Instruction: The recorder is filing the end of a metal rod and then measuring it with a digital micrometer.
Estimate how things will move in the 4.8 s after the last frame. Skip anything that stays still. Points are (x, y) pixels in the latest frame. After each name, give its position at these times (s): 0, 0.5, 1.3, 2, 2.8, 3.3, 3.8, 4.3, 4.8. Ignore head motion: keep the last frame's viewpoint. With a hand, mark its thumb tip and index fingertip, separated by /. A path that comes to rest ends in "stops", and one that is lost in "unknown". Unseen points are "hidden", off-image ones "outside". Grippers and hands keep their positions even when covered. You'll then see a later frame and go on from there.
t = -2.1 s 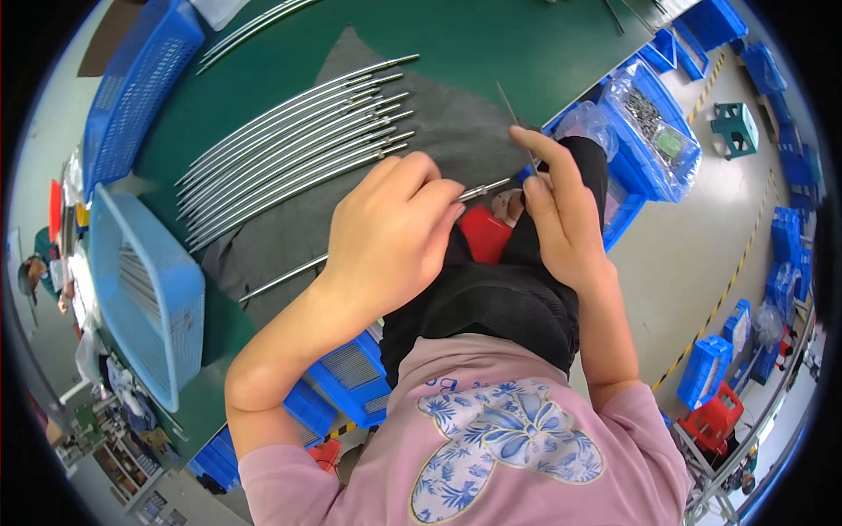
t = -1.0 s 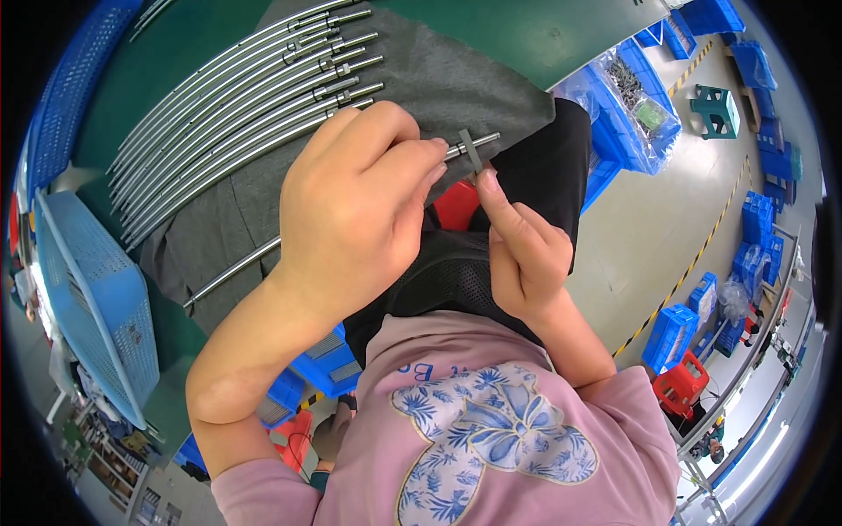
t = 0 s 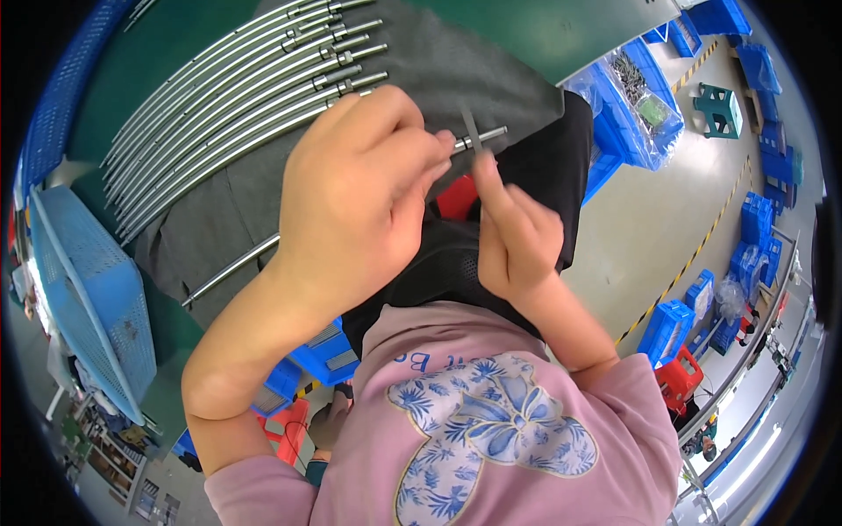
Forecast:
thin flat metal file: (480, 155) (475, 156) (478, 163) (465, 120) (484, 210) (494, 178) (481, 171) (467, 118) (486, 142)
right hand: (481, 209)/(462, 157) (473, 210)/(465, 162) (469, 205)/(463, 160) (460, 177)/(446, 123) (480, 243)/(477, 201) (492, 227)/(497, 175) (492, 233)/(487, 173) (491, 211)/(468, 120) (498, 211)/(483, 144)

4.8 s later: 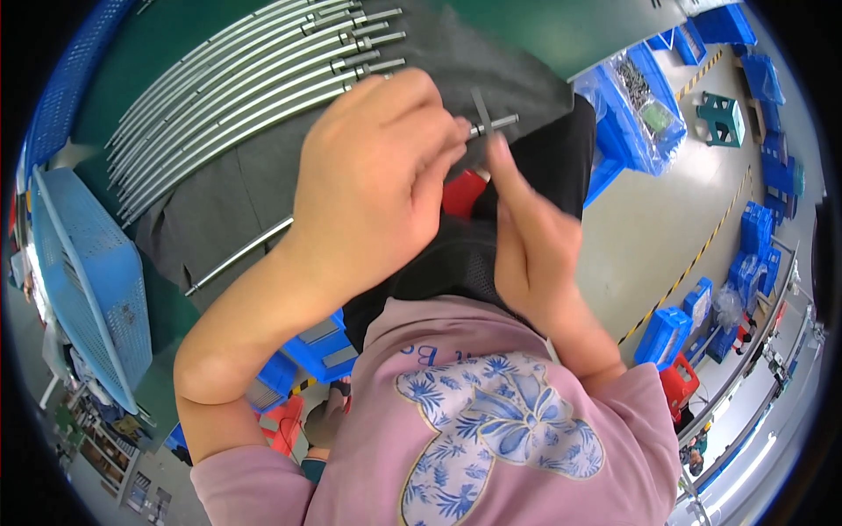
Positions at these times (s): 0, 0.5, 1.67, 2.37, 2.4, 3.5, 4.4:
thin flat metal file: (493, 137) (504, 158) (485, 137) (485, 162) (484, 155) (499, 197) (493, 192)
left hand: (444, 140)/(449, 136) (442, 135)/(451, 127) (439, 151)/(439, 143) (434, 148)/(434, 143) (436, 147)/(437, 143) (427, 159)/(428, 148) (414, 160)/(439, 134)
right hand: (503, 206)/(491, 137) (508, 217)/(500, 158) (489, 195)/(477, 122) (489, 216)/(484, 148) (491, 217)/(487, 150) (505, 250)/(497, 193) (500, 249)/(494, 191)

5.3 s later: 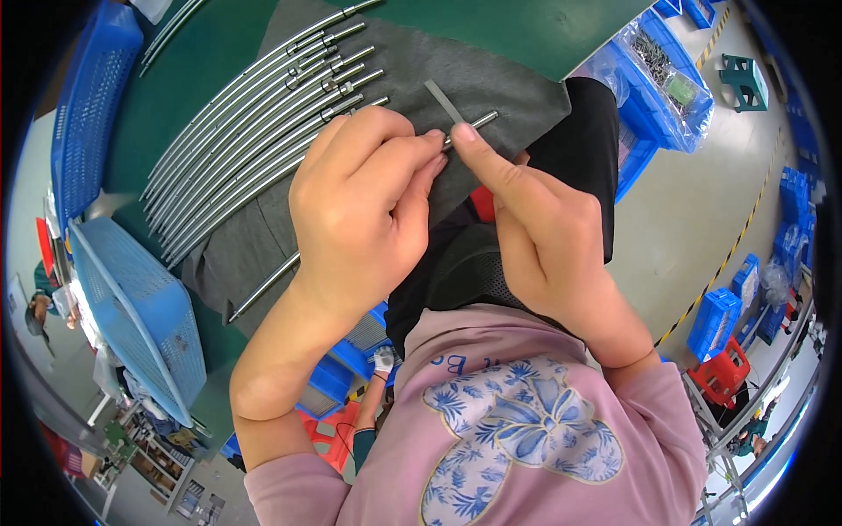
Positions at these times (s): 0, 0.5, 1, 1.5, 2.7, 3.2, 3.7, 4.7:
thin flat metal file: (459, 124) (492, 148) (507, 168) (497, 160) (509, 195) (497, 172) (490, 154) (495, 164)
right hand: (516, 204)/(475, 144) (525, 195)/(492, 149) (530, 222)/(502, 173) (521, 228)/(491, 166) (525, 243)/(505, 195) (515, 224)/(499, 175) (512, 222)/(483, 158) (513, 214)/(485, 165)

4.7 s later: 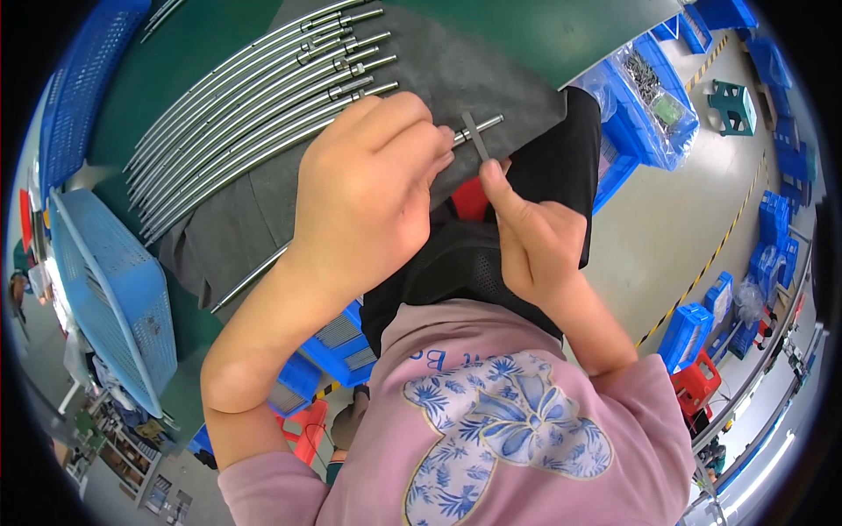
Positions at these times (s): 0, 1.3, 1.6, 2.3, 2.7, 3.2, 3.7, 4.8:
steel rod with collar: (350, 201) (348, 201) (348, 195) (351, 194) (353, 201) (356, 202) (354, 211) (228, 143)
thin flat metal file: (487, 160) (470, 134) (481, 163) (576, 124) (506, 92) (518, 91) (558, 103) outside
dark grey cloth: (345, 155) (345, 155) (345, 155) (355, 146) (340, 150) (340, 152) (341, 156) (361, 118)
left hand: (429, 155)/(433, 141) (425, 158)/(427, 151) (424, 153)/(431, 139) (428, 153)/(435, 140) (433, 154)/(436, 143) (436, 154)/(435, 147) (438, 161)/(432, 168) (308, 58)/(292, 46)
right hand: (500, 211)/(478, 159) (483, 198)/(465, 144) (492, 219)/(470, 170) (511, 117)/(529, 105) (472, 114)/(480, 95) (500, 115)/(504, 95) (501, 108)/(505, 101) outside

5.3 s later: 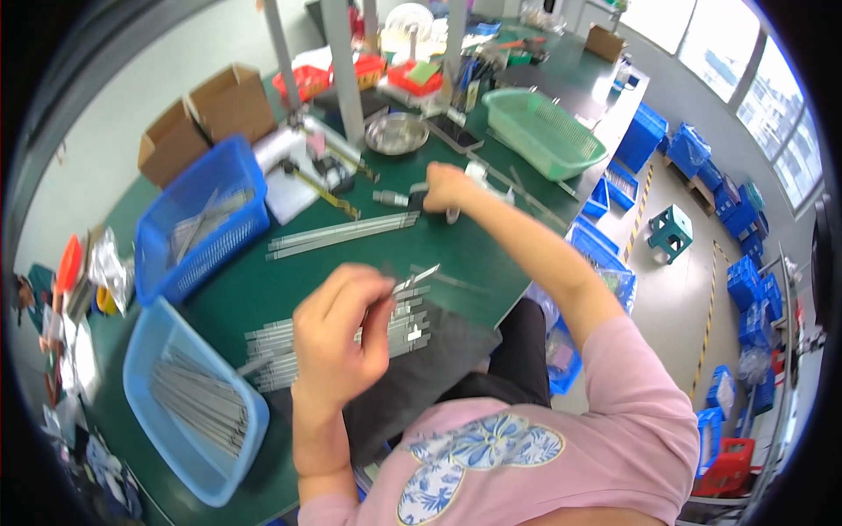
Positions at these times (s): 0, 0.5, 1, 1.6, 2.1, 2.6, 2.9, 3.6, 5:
steel rod with collar: (339, 322) (339, 347) (419, 358) (444, 370) (443, 371) (443, 373) (444, 375) (442, 378) (450, 380)
digital micrometer: (421, 200) (454, 207) (535, 294) (552, 324) (548, 332) (547, 333) (545, 337) (535, 339) (532, 342)
left hand: (382, 298)/(384, 290) (403, 335)/(408, 326) (457, 367)/(479, 351) (479, 389)/(501, 369) unknown
right hand: (425, 202)/(434, 188) (449, 183)/(446, 201) (553, 243)/(507, 280) (563, 257)/(523, 309) (556, 262)/(520, 318) (564, 261)/(524, 314) (561, 266)/(516, 322) (554, 265)/(495, 331) (544, 274)/(493, 333)

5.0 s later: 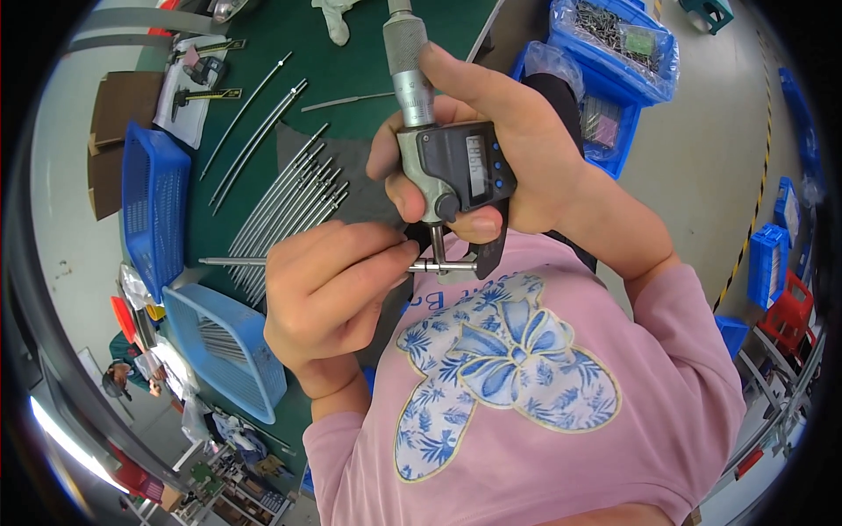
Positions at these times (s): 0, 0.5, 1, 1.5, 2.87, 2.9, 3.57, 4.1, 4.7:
steel rod with collar: (334, 263) (337, 264) (339, 261) (164, 296) (278, 240) (279, 239) (278, 238) (284, 233) (286, 241)
digital micrometer: (450, 163) (461, 163) (454, 162) (435, 137) (451, 131) (454, 129) (456, 136) (459, 139) (435, 153)
left hand: (400, 276)/(407, 248) (404, 278)/(413, 247) (404, 277)/(413, 246) (86, 395)/(82, 378) (313, 244)/(298, 225) (314, 242)/(299, 223) (325, 243)/(307, 221) (327, 240)/(310, 218) (311, 247)/(299, 228)
right hand: (430, 37)/(372, 171) (447, 55)/(374, 158) (442, 32)/(377, 163) (404, 147)/(389, 138) outside/(368, 108) (449, 0)/(368, 108) (465, 2)/(374, 123) outside/(379, 124) (440, 8)/(351, 150)

